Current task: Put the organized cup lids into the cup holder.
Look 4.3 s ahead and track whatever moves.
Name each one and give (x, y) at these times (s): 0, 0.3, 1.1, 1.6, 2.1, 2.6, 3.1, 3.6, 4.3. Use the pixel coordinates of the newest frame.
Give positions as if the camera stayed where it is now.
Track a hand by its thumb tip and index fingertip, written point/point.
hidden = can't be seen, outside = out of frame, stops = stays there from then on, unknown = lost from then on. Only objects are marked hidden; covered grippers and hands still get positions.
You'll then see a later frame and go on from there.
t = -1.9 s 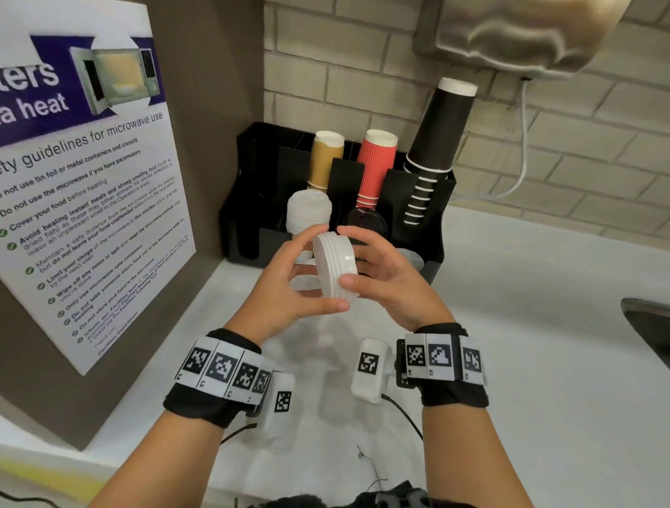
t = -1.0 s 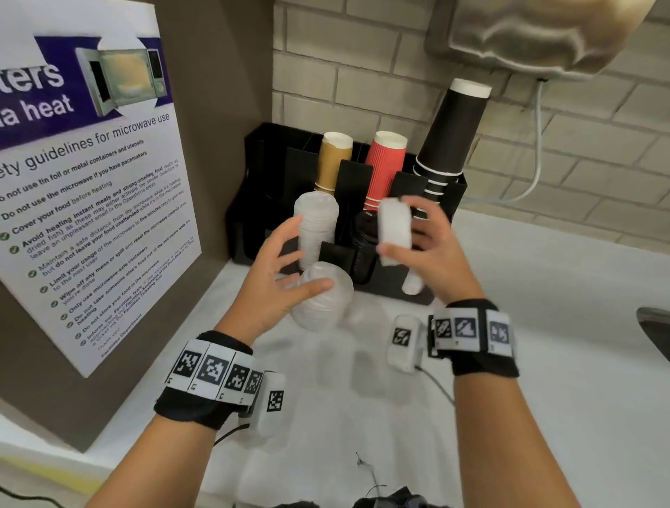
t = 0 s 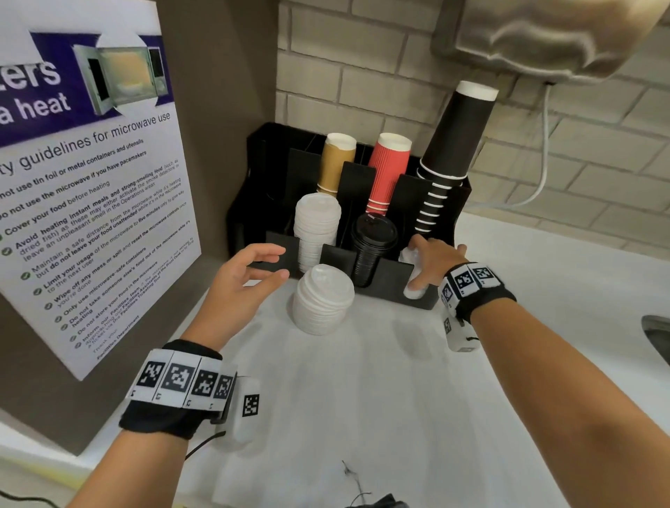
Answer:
stack of white cup lids: (328, 286) (328, 286) (309, 291) (311, 279) (307, 273) (309, 274) (387, 219) (419, 242) (413, 259)
left hand: (285, 273)/(285, 251) (285, 271)/(286, 251) (284, 270)/(283, 252) (288, 275)/(281, 248) (323, 301)/(301, 231) (325, 302)/(300, 232) (295, 278)/(289, 249) (276, 282)/(277, 264) (273, 276)/(275, 260)
right hand: (411, 290)/(414, 252) (410, 297)/(407, 256) (305, 316)/(299, 270) (308, 304)/(303, 262) (315, 280)/(305, 235) (308, 288)/(303, 235) (373, 227)/(390, 187) (413, 261)/(413, 227) (410, 283)/(410, 237)

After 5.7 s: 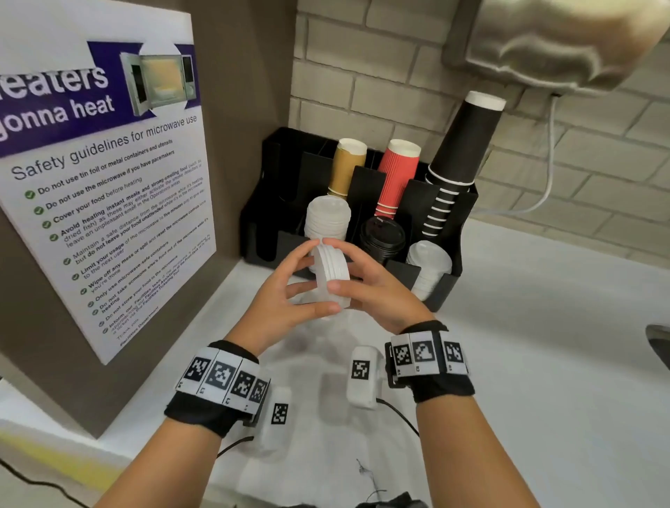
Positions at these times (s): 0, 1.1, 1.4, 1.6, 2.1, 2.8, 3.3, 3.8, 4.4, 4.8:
stack of white cup lids: (332, 275) (434, 232) (425, 247) (422, 253) (421, 257) (430, 254) stops
stack of white cup lids: hidden (330, 299) (330, 299) (330, 299) (330, 299) (314, 304) (313, 266) (325, 285) (461, 217) (449, 234)
left hand: (340, 306)/(322, 238) (289, 277)/(292, 261) (282, 278)/(284, 268) (280, 279)/(283, 270) (284, 279)/(287, 269) (284, 287)/(285, 278) (327, 304)/(304, 240) (334, 315)/(323, 247) (300, 283)/(300, 263) (296, 284)/(301, 268)
right hand: (324, 284)/(322, 242) (421, 249)/(432, 214) (427, 268)/(419, 230) (423, 278)/(416, 240) (418, 287)/(416, 245) (315, 335)/(307, 282) (301, 287)/(302, 248) (322, 298)/(321, 258) (443, 222)/(467, 192) (435, 243)/(444, 214)

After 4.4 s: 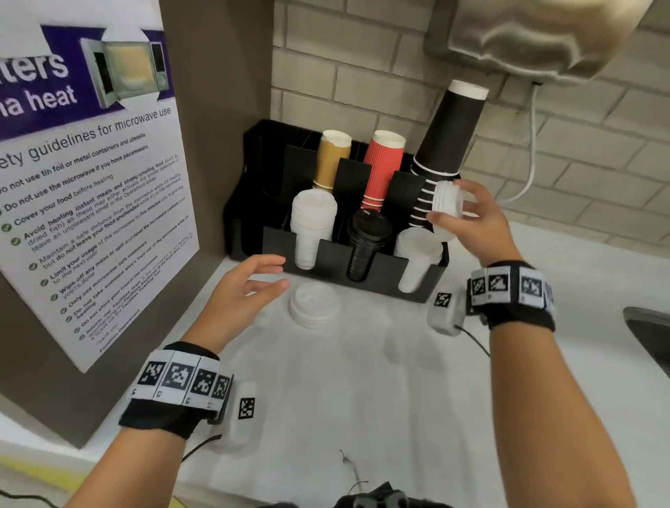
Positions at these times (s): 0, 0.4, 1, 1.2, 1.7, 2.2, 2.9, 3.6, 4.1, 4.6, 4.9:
stack of white cup lids: (447, 207) (435, 225) (413, 237) (411, 237) (416, 235) (424, 239) stops
stack of white cup lids: (314, 305) (314, 305) (314, 305) (314, 305) (314, 305) (314, 305) (306, 285) (335, 276) (337, 276) (358, 265) (447, 205)
left hand: (287, 279)/(287, 259) (283, 281)/(287, 264) (281, 279)/(284, 263) (278, 279)/(282, 264) (280, 282)/(284, 265) (281, 282)/(285, 267) (310, 304)/(291, 251) (348, 321)/(330, 238) (353, 324)/(332, 232) (355, 315)/(332, 232) (305, 279)/(304, 252)
right hand: (429, 214)/(452, 183) (422, 235)/(430, 205) (410, 254)/(401, 223) (409, 254)/(401, 223) (399, 250)/(416, 233) (345, 262)/(353, 239) (295, 306)/(294, 264) (334, 289)/(333, 240) (337, 286)/(338, 241) (350, 282)/(356, 233) (430, 220)/(448, 183)

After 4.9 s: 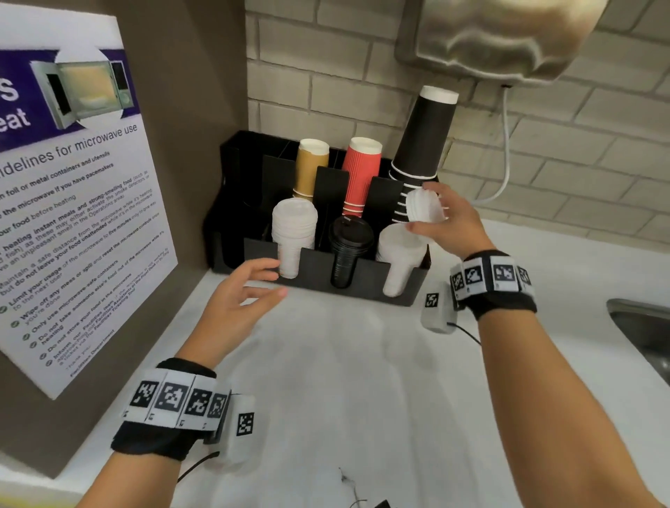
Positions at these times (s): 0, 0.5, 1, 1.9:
stack of white cup lids: (424, 208) (394, 239) stops
left hand: (283, 289)/(281, 262) (276, 291)/(280, 272) (275, 289)/(277, 271) (304, 280)/(310, 264)
right hand: (408, 224)/(424, 187) (392, 258)/(387, 218) (383, 255)/(385, 223) (371, 256)/(395, 220)

